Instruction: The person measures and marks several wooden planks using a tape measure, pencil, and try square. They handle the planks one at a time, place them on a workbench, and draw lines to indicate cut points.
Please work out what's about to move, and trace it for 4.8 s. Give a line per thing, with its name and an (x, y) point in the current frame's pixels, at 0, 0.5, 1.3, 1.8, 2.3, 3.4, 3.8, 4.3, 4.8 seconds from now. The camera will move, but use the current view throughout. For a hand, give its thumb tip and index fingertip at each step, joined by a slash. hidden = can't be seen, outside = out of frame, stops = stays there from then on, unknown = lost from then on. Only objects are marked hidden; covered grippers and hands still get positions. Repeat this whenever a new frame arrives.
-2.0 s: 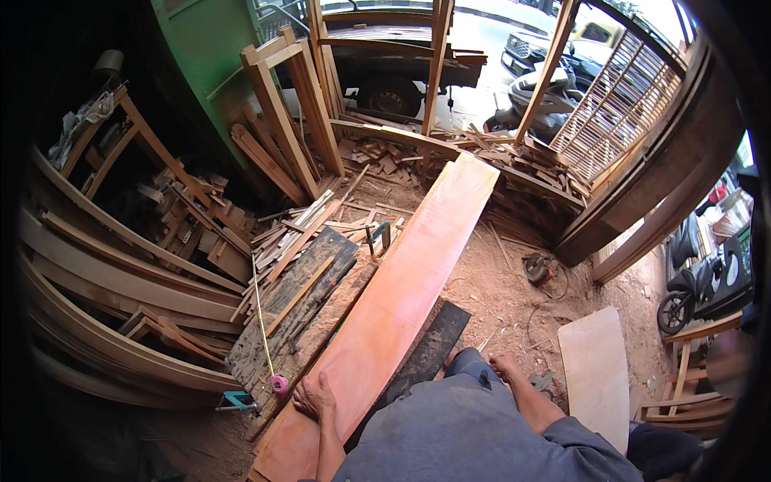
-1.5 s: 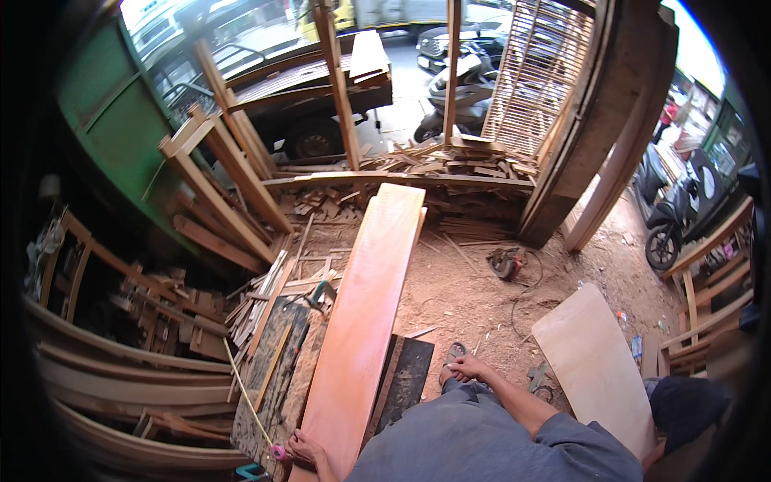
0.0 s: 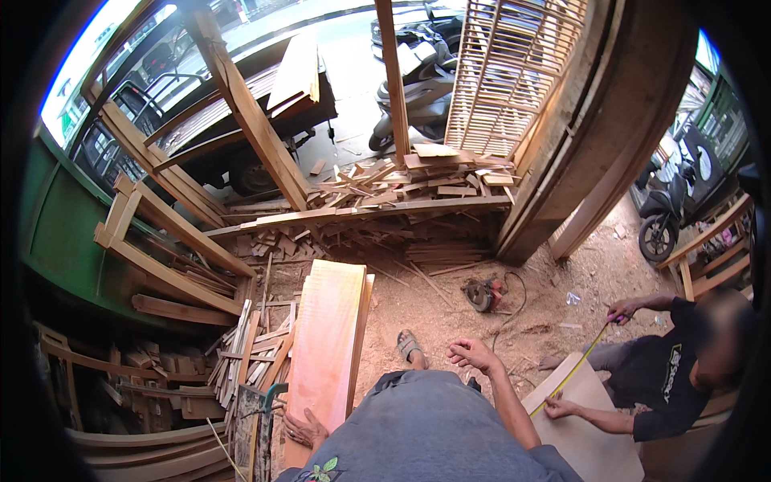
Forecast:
long wooden plank with a dark knot: (298, 67) (298, 67) (298, 67) (293, 66) (296, 65) (296, 101) (276, 112) (290, 126) (285, 144)
short wooden pencil: hidden hidden hidden hidden (325, 93) (332, 140) (337, 167) hidden hidden
left hand: (306, 410)/(284, 415) (313, 417)/(290, 420) (334, 343)/(311, 363) (335, 344)/(311, 365) (338, 352)/(317, 370) (304, 173)/(303, 176) (293, 198)/(276, 191) (319, 240)/(307, 220) (324, 290)/(299, 312)
right hand: (451, 347)/(448, 349) (396, 275)/(397, 280) (320, 133)/(322, 138) (296, 106)/(309, 93) (313, 82)/(316, 87) (348, 154)/(347, 158) (330, 172)/(330, 188) (311, 97)/(303, 117) (305, 139)/(303, 142)

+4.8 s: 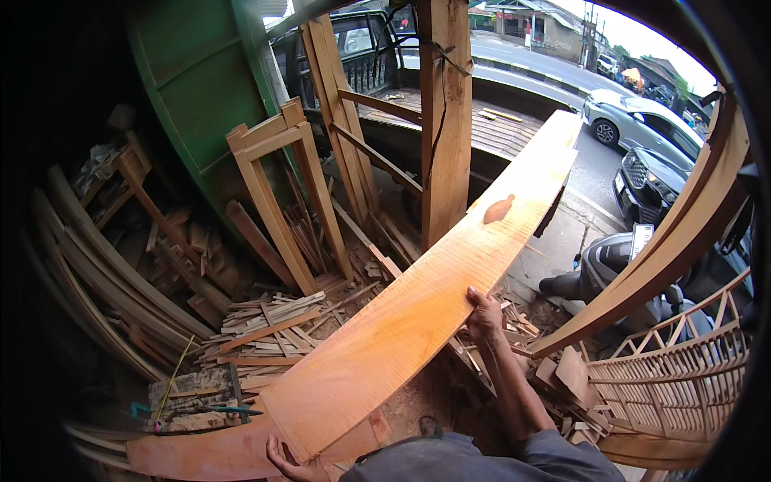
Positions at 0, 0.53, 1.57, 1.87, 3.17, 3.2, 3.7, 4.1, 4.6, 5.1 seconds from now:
long wooden plank with a dark knot: (440, 283) (404, 312) (299, 421) (235, 443) (246, 468) (245, 466) (252, 459) (240, 454) stops
left hand: (319, 447)/(284, 437) (280, 472)/(277, 455) outside/(233, 476) outside/(213, 477) (220, 477)/(230, 477) (222, 472)/(231, 477) (239, 461)/(220, 480) (226, 462)/(207, 472) (235, 468)/(228, 479) (237, 465)/outside
right hand: (470, 289)/(467, 285) (422, 363)/(401, 366) (378, 332)/(372, 335) (293, 389)/(293, 390) (425, 392)/(440, 381) (423, 392)/(437, 382) (418, 399)/(427, 396) (397, 409)/(402, 402) (399, 403)/(400, 402) (396, 400)/(405, 393)

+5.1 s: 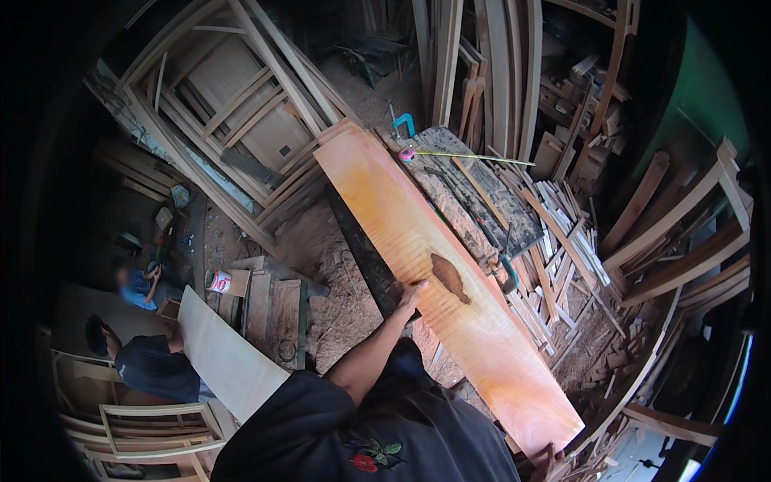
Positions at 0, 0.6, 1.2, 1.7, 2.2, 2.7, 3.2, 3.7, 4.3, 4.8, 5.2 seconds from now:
long wooden plank with a dark knot: (443, 289) (473, 270) (475, 279) (463, 290) (434, 273) (431, 278) (422, 262) (416, 242) stops
metal try square: (458, 196) (458, 196) (458, 196) (458, 196) (458, 196) (458, 196) (458, 196) (458, 196) (454, 200) (432, 153) (339, 129)
left hand: (428, 281)/(395, 272) (381, 267)/(384, 274) (351, 349)/(347, 359) (325, 274)/(323, 282) (341, 169)/(335, 175) (341, 169)/(340, 175) (333, 163)/(331, 170) (292, 197)/(291, 204) (321, 166)/(321, 173) (325, 170)/(317, 175) (333, 161)/(336, 165)
right hand: (553, 441)/(555, 440) (506, 376)/(546, 379) (486, 361)/(533, 361) (480, 362)/(518, 366) (419, 300)/(457, 313) (437, 320)/(436, 322) (387, 264)/(381, 275) (412, 174)/(413, 187) (449, 191)/(454, 199) (422, 164)/(427, 172) (330, 161)/(333, 154)

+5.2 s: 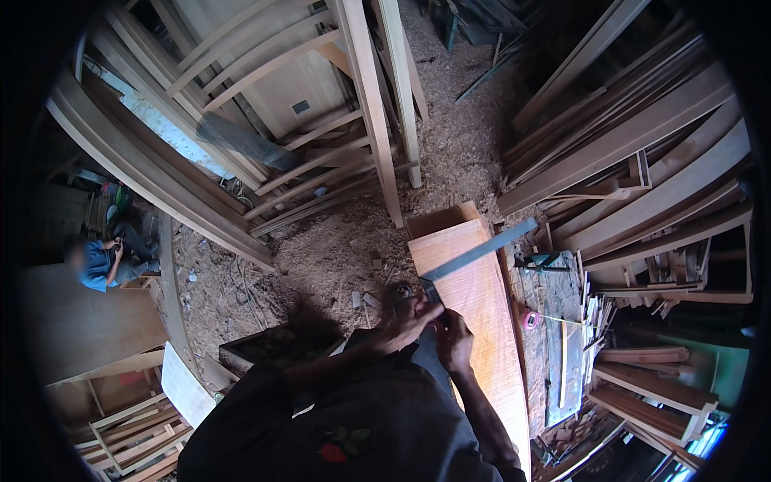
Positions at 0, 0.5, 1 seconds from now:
metal try square: (467, 258) (447, 243) (446, 240)
left hand: (437, 308)/(435, 306) (417, 279)/(411, 277) (415, 277)/(407, 274)
right hand: (438, 321)/(446, 308) (419, 304)/(427, 285) (418, 301)/(428, 285)

